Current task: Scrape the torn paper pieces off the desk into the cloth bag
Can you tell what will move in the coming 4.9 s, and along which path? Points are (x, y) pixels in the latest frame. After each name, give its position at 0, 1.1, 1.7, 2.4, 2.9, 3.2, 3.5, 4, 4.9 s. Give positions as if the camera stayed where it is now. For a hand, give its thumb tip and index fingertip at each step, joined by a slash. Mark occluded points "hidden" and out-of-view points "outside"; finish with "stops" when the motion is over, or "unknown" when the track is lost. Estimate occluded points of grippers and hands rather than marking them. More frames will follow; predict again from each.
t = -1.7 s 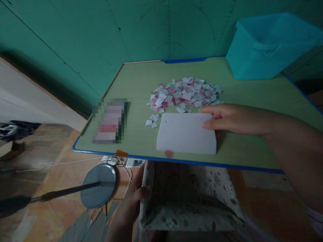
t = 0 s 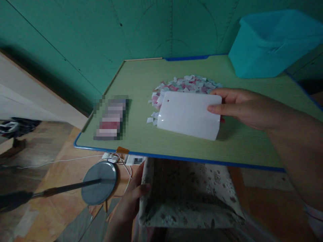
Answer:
white plastic scraper: (190, 115) (215, 84) (207, 93) (193, 108) (197, 103) (200, 99) (202, 97) (197, 110) (193, 114)
small pink paper scrap: hidden (175, 125) (175, 125) (175, 125) (175, 125) (175, 125) (175, 125) (175, 130) (172, 139)
right hand: (205, 110)/(203, 110) (227, 76)/(228, 79) (219, 83)/(221, 87) (205, 103)/(204, 102) (210, 99)/(209, 97) (212, 95)/(213, 93) (215, 95)/(215, 93) (211, 107)/(209, 106) (206, 111)/(206, 110)

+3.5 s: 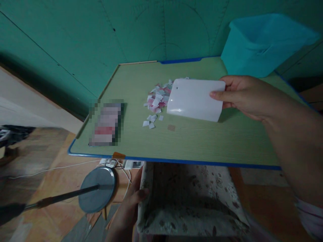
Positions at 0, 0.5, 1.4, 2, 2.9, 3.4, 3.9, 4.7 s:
white plastic scraper: (196, 99) (192, 112) (188, 116) (186, 121) (187, 128) (186, 119) (185, 128) (182, 120)
small pink paper scrap: (171, 128) (171, 133) (168, 142) (168, 148) (169, 153) stops
right hand: (208, 96)/(208, 95) (205, 109)/(203, 108) (200, 113)/(200, 112) (197, 117)/(197, 115) (197, 122)/(198, 122) (198, 113)/(198, 112) (197, 121)/(198, 122) (194, 115)/(196, 115)

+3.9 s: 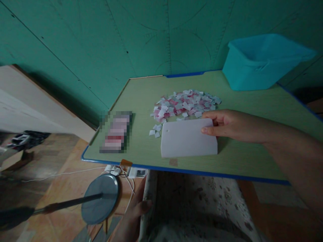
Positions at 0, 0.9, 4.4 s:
white plastic scraper: (189, 138) (187, 131) (202, 97)
right hand: (200, 132)/(202, 133) (197, 126)/(199, 126) (224, 90)/(220, 95)

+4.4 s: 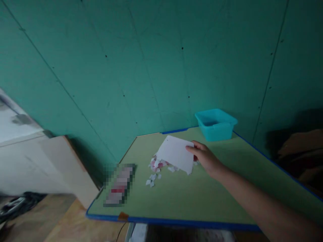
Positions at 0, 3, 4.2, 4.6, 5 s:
white plastic scraper: (176, 153) (172, 163) (172, 164) (171, 167) (170, 169)
right hand: (186, 148)/(187, 151) (179, 161)/(180, 163) (180, 163)/(179, 162) (178, 164)/(179, 164) (178, 166)/(179, 167)

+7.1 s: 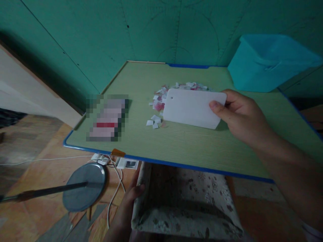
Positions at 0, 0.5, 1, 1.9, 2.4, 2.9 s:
white plastic scraper: (194, 108) (195, 112) (196, 113) (183, 138) (183, 127) (195, 113)
small pink paper scrap: (164, 125) (168, 132) (166, 136) (162, 159) hidden hidden
left hand: (144, 185)/(143, 167) (143, 185)/(140, 167) (142, 184)/(138, 165) (141, 189)/(141, 166) (138, 184)/(139, 165) (141, 186)/(143, 168)
right hand: (209, 103)/(209, 105) (210, 104)/(209, 103) (212, 103)/(209, 101) (199, 132)/(202, 134) (201, 124)/(199, 124) (209, 109)/(208, 108)

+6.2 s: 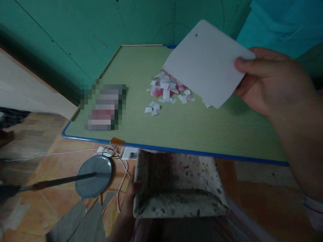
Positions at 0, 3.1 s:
white plastic scraper: (208, 63) (195, 85)
right hand: (233, 63)/(229, 57) (217, 82)/(210, 77)

